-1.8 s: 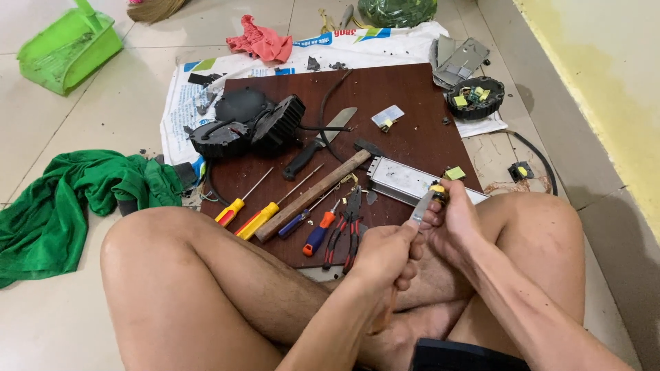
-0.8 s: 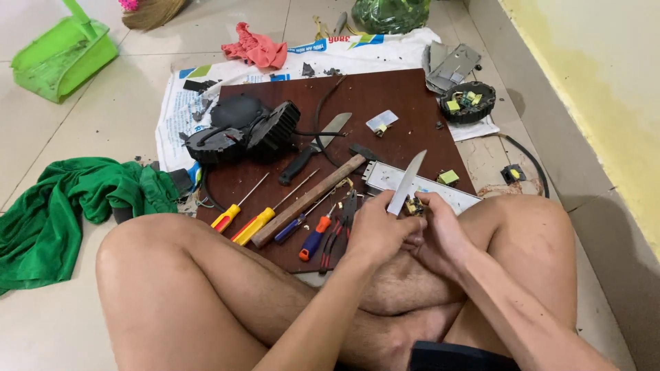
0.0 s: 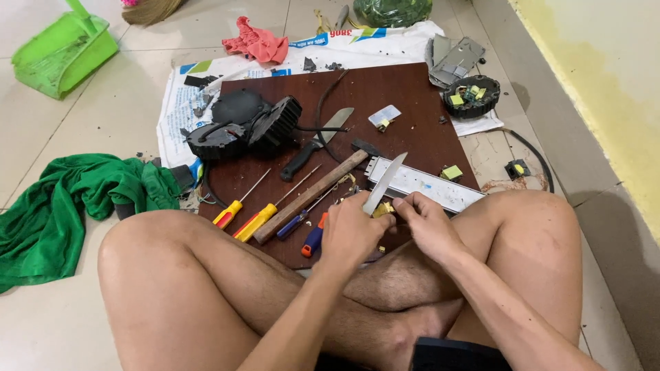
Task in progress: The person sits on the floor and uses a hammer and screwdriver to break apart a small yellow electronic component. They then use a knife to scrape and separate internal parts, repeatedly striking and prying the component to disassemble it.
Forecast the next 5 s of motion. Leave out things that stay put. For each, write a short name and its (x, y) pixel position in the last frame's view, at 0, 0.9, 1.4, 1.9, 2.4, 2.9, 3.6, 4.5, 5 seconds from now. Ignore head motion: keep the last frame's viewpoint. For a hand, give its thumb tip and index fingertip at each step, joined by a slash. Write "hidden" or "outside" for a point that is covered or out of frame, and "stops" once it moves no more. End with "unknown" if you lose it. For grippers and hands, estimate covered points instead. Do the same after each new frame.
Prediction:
wooden-handled knife: (368, 209) (371, 186) (353, 206) (345, 214) (360, 223) (355, 223) (369, 217) (359, 221) (368, 225)
small yellow and black transformer: (384, 209) (382, 190) (382, 190) (358, 184) (388, 198) (384, 212) (397, 214) (380, 214) (396, 215)
yellow tape strip: hidden (404, 193) (409, 187) (404, 181) (401, 163) stops
left hand: (389, 222)/(379, 212) (401, 203)/(392, 185) (377, 185)/(372, 190) (348, 171)/(348, 187) (373, 189)/(371, 205) (382, 197)/(370, 212) (401, 202)/(392, 223) (383, 202)/(378, 217) (398, 203)/(393, 217)
right hand: (394, 204)/(393, 214) (418, 184)/(415, 196) (430, 184)/(426, 194) (413, 184)/(419, 176) (389, 210)/(395, 197) (397, 213)/(393, 214) (408, 202)/(405, 213) (374, 200)/(377, 218) (399, 207)/(397, 218)

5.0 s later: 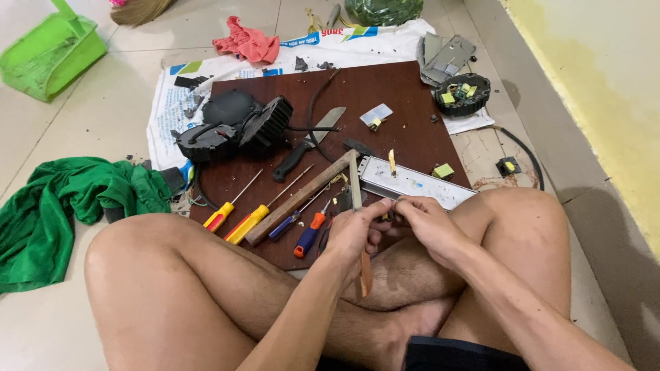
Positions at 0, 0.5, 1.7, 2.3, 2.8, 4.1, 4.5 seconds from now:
wooden-handled knife: (360, 225) (360, 222) (350, 221) (356, 221) (323, 212) (306, 234) (306, 234)
small yellow and black transformer: (388, 214) (380, 204) (357, 198) (388, 186) (403, 177) (396, 179) (396, 179)
blue and orange screwdriver: (310, 233) (310, 233) (310, 233) (310, 233) hidden (327, 211) (414, 158)
yellow tape strip: hidden (394, 201) (400, 177) (403, 157) stops
left hand: (389, 202)/(385, 216) (376, 187)/(376, 208) (343, 179)/(363, 196) (360, 180)/(368, 207) (329, 221)/(321, 215) (330, 225)/(322, 223) (353, 158)/(362, 178)
right hand: (390, 207)/(389, 217) (398, 192)/(404, 211) (409, 174)/(417, 170) (384, 196)/(385, 178) (392, 187)/(405, 179) (362, 229)/(352, 205) (402, 175)/(409, 177)

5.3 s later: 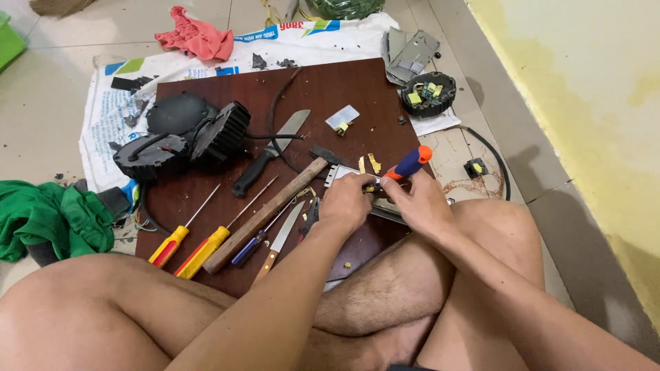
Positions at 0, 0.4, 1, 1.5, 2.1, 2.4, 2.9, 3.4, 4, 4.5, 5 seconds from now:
blue and orange screwdriver: (406, 166) (413, 165) (426, 161) (408, 166) (408, 168) (412, 165) (411, 158) (414, 153) (416, 152) (408, 155) (396, 152)
left hand: (367, 196)/(376, 183) (365, 196)/(376, 186) (368, 199)/(363, 188) (367, 200)/(366, 195) (367, 199)/(368, 193) (367, 199)/(370, 193) (367, 198)/(372, 194) (368, 198)/(373, 196) (372, 199)/(377, 197) (371, 199)/(376, 195) (279, 206)/(274, 196)
right hand: (389, 185)/(391, 176) (394, 183)/(394, 173) (400, 178)/(404, 169) (388, 183)/(394, 174) (388, 182)/(394, 170) (393, 179)/(400, 170) (392, 175)/(398, 169) (391, 173)/(398, 171) (389, 169)/(400, 172) (383, 169)/(398, 171) (376, 169)/(394, 169)

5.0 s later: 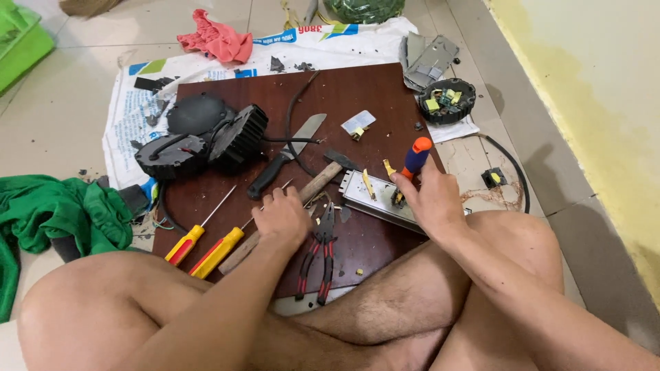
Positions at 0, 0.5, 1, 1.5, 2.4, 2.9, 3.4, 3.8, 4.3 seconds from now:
small yellow and black transformer: (398, 198) (398, 198) (398, 198) (398, 198) (398, 198) (409, 197) (370, 211) (379, 210) (382, 205)
blue and orange screwdriver: (415, 160) (406, 158) (406, 162) (406, 163) (462, 161) (442, 164) (472, 184) stops
wooden-handled hammer: (294, 205) (324, 186) (350, 206) (366, 178) (307, 192) (292, 218) (290, 225) stops
left hand: (294, 209)/(290, 198) (333, 190)/(324, 208) (363, 212)/(346, 228) (381, 199)/(356, 218) (316, 197)/(299, 201) (303, 217)/(296, 205) (368, 211)/(365, 210) (360, 205)/(353, 196) (385, 211)/(373, 194)
right hand: (393, 176)/(411, 176) (385, 177)/(407, 174) (387, 184)/(412, 178) (400, 189)/(412, 168) (419, 167)/(433, 174) (399, 200)/(421, 196) (376, 218)/(380, 206) (387, 213)/(384, 206) (394, 208)/(382, 206)

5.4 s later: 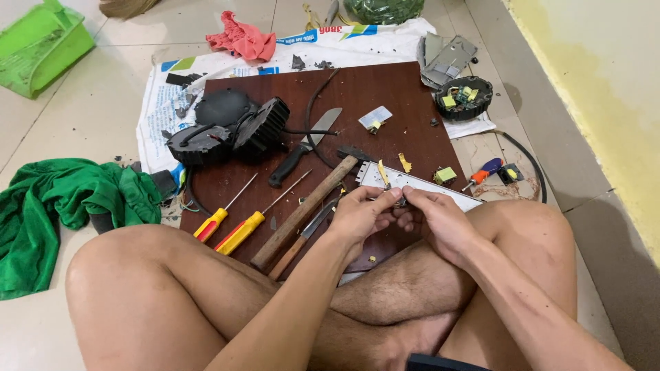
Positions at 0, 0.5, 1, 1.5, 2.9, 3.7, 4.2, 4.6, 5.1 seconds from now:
small yellow and black transformer: (399, 199) (390, 205) (391, 205) (389, 201) (392, 184) (398, 183) (400, 174) (396, 178) (396, 183)
blue and orange screwdriver: (485, 171) (485, 171) (485, 171) (485, 171) (485, 171) (492, 163) (514, 131) (470, 132) (461, 162)
left hand: (398, 190)/(385, 195) (386, 197)/(377, 197) (391, 197)/(375, 195) (377, 197)/(378, 197) (397, 187)/(386, 179) (396, 194)/(403, 179) (400, 185)/(399, 171) (398, 192)/(389, 176) (395, 196)/(394, 180)
right hand: (405, 186)/(396, 197) (401, 203)/(388, 208) (396, 209)/(396, 209) (404, 198)/(401, 205) (399, 194)/(402, 187) (464, 180)/(474, 184) (469, 147)/(469, 149) (431, 165)/(431, 165) (413, 185)/(416, 178)

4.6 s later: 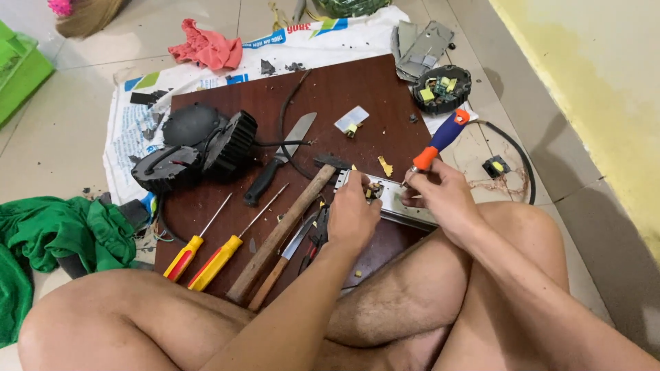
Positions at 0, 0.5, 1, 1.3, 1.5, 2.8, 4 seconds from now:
blue and orange screwdriver: (440, 140) (435, 173) (418, 169) (410, 169) (404, 169) (379, 173) (381, 169)
wooden-handled hammer: (284, 229) (284, 229) (284, 229) (284, 229) (284, 229) (317, 212) (333, 227)
left hand: (377, 204)/(365, 187) (375, 207)/(373, 190) (371, 208)/(376, 194) (368, 208)/(379, 195) (367, 208)/(379, 194) (321, 232)/(315, 259) (344, 254)/(329, 271)
right hand: (406, 175)/(407, 174) (390, 198)/(393, 189) (387, 188)/(397, 178) (385, 196)/(391, 175) (384, 197)/(389, 177) (376, 197)/(380, 180) (378, 194)/(384, 176)

